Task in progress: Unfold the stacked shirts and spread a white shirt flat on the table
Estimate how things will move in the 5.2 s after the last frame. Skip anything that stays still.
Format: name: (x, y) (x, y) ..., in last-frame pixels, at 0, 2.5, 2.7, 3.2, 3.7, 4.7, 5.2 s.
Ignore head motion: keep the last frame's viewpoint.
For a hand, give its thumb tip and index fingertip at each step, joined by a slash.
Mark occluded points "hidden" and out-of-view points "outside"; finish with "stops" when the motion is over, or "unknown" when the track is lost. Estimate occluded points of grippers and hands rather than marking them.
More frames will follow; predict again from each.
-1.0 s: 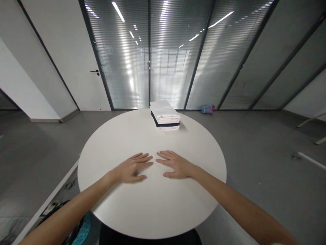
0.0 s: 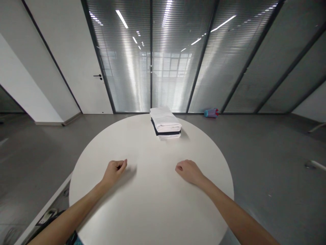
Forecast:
white shirt: (165, 118) (116, 127) (108, 127) (107, 116) (156, 156) (168, 156) (149, 187)
white shirt: (169, 129) (114, 137) (106, 138) (105, 134) stops
navy shirt: (167, 133) (116, 142) (109, 143) stops
left hand: (127, 160)/(117, 169) (92, 131)/(100, 132) (82, 133)/(92, 135) (61, 145)/(75, 144) (134, 157)/(137, 159) (132, 170)/(137, 172) (118, 182)/(121, 183)
right hand: (180, 167)/(183, 175) (134, 127)/(134, 127) (126, 129)/(130, 119) (128, 113)/(129, 111) (164, 167)/(164, 166) (208, 135)/(206, 138) (172, 160)/(171, 157)

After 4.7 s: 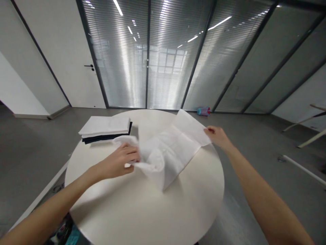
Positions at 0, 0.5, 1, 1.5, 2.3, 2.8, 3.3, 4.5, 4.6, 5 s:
white shirt: (168, 150) (150, 180) (160, 200) (161, 201) (161, 190) (128, 179) (143, 165) (173, 130) stops
white shirt: (106, 125) (106, 125) (106, 125) (106, 125) (106, 125) (106, 125) (106, 125) (106, 125) (105, 124) (108, 104)
left hand: (132, 164)/(137, 165) (118, 175)/(121, 176) (155, 171)/(156, 160) (155, 149)/(152, 152) (163, 172)/(161, 174) (56, 128)/(54, 140) unknown
right hand: (204, 130)/(202, 133) (170, 154)/(168, 151) (206, 207)/(208, 212) (186, 155)/(182, 155) (193, 109)/(196, 113) (202, 118)/(203, 114) (168, 139)/(168, 138) (157, 141)/(157, 129) (155, 139)/(157, 129) (150, 134)/(148, 129)

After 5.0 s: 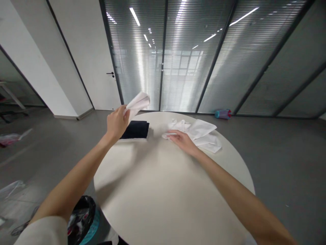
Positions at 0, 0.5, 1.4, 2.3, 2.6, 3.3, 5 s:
white shirt: (137, 106) (175, 172) (174, 183) (176, 198) (172, 193) (174, 190) hidden
left hand: (130, 111)/(129, 109) (147, 140)/(141, 146) (107, 158)/(110, 163) (156, 231)/(160, 229) (158, 185)/(160, 187) (169, 172)/(170, 171) unknown
right hand: (170, 136)/(167, 131) (189, 158)/(187, 151) (229, 158)/(227, 152) (202, 194)/(194, 193) (185, 166)/(185, 167) (184, 154)/(180, 153) unknown

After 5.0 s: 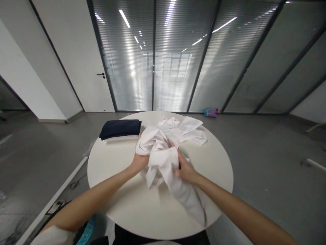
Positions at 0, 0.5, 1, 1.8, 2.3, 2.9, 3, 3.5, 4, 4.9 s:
white shirt: hidden (201, 92) (178, 126) (182, 128) stops
navy shirt: (121, 129) (121, 129) (121, 129) (156, 139) (164, 171) (157, 169) (153, 171) (161, 173) (159, 181) (163, 154)

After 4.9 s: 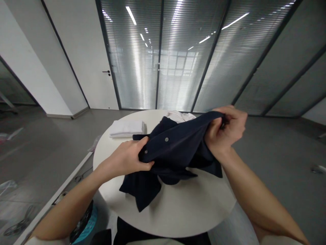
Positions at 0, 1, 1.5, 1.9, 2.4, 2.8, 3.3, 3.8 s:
navy shirt: (171, 153) (189, 127) (188, 124) stops
white shirt: (128, 127) (128, 127) (128, 127) (130, 126) (161, 147) (168, 174) (169, 171) (167, 174)
left hand: (151, 162)/(149, 146) (150, 134)/(151, 127) (126, 134)/(128, 130) (127, 129)/(129, 127) (160, 136)/(151, 138) (127, 146)/(123, 147) (120, 158)/(127, 159) (146, 166)/(147, 159)
right hand: (216, 115)/(213, 110) (193, 120)/(195, 110) unknown

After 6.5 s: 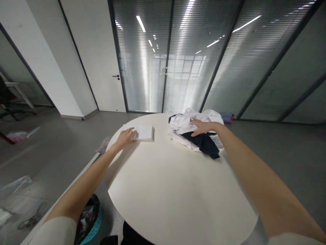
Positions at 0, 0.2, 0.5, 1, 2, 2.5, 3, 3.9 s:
white shirt: (140, 133) (140, 133) (140, 133) (158, 161) (175, 176) (181, 181) (174, 186) (178, 196)
left hand: (134, 140)/(136, 134) (134, 139)/(137, 135) (134, 131)/(135, 130) (148, 128)/(144, 135) (107, 135)/(104, 137) (167, 175)/(169, 168) (160, 211)/(163, 206) (157, 164)/(161, 161)

